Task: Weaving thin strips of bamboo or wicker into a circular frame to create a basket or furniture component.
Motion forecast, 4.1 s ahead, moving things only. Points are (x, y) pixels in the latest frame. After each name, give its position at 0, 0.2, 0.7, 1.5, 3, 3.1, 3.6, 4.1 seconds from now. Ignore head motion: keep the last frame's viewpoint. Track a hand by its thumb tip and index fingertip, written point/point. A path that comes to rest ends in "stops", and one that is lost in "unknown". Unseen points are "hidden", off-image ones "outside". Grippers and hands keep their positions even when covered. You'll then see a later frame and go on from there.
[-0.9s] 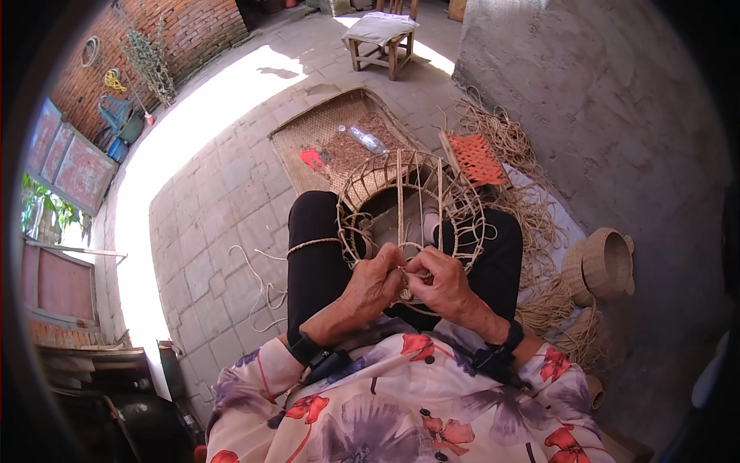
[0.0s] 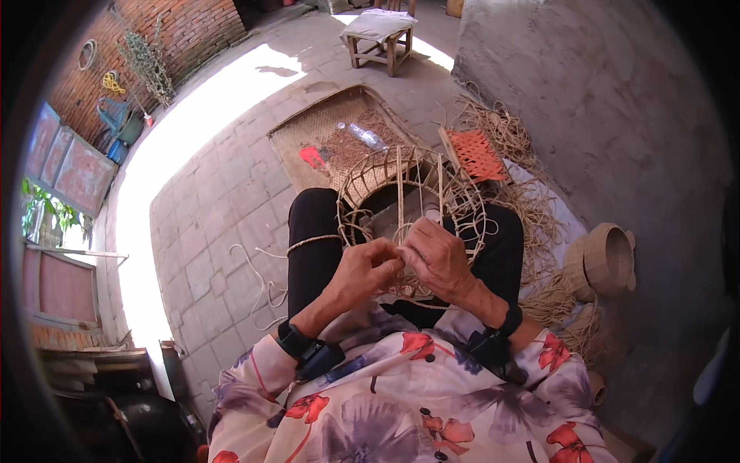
long tan weaving strand: (402, 241) (395, 232) (415, 297) (447, 373) (438, 233) (433, 233) (416, 244) (412, 215)
left hand: (398, 264)/(399, 257) (387, 256)/(383, 254) (383, 261)/(381, 262) (384, 270)/(390, 268) (383, 242)/(382, 235) (385, 268)/(384, 263) (387, 282)/(387, 277) (386, 282)/(389, 276)
right hand: (407, 252)/(412, 247) (407, 239)/(413, 233) (422, 308)/(430, 301) (540, 458)/(504, 456) (412, 279)/(394, 275) (411, 278)/(394, 274) (423, 246)/(426, 251) (403, 227)/(395, 230)

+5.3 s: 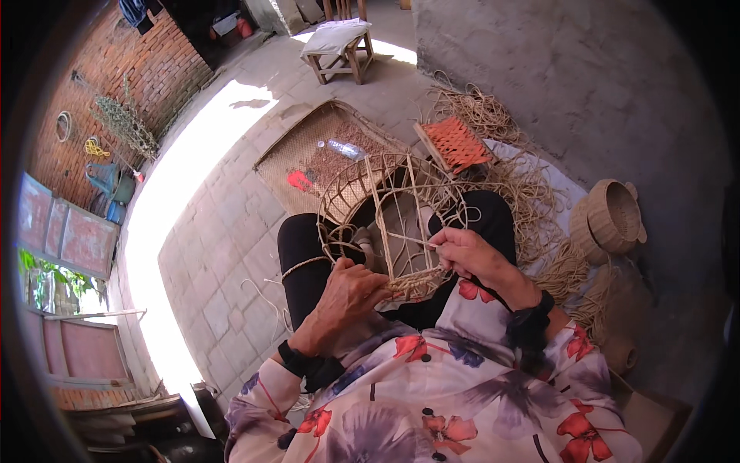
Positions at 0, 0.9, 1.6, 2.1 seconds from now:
long tan weaving strand: (425, 243) (396, 239) (465, 239) (478, 259)
left hand: (388, 289)/(385, 282) (421, 280)/(409, 273) (307, 181)/(306, 163) (201, 244)/(195, 243)
right hand: (438, 248)/(432, 249) (416, 243)/(412, 236) (497, 246)/(481, 234) (597, 273)/(602, 266)

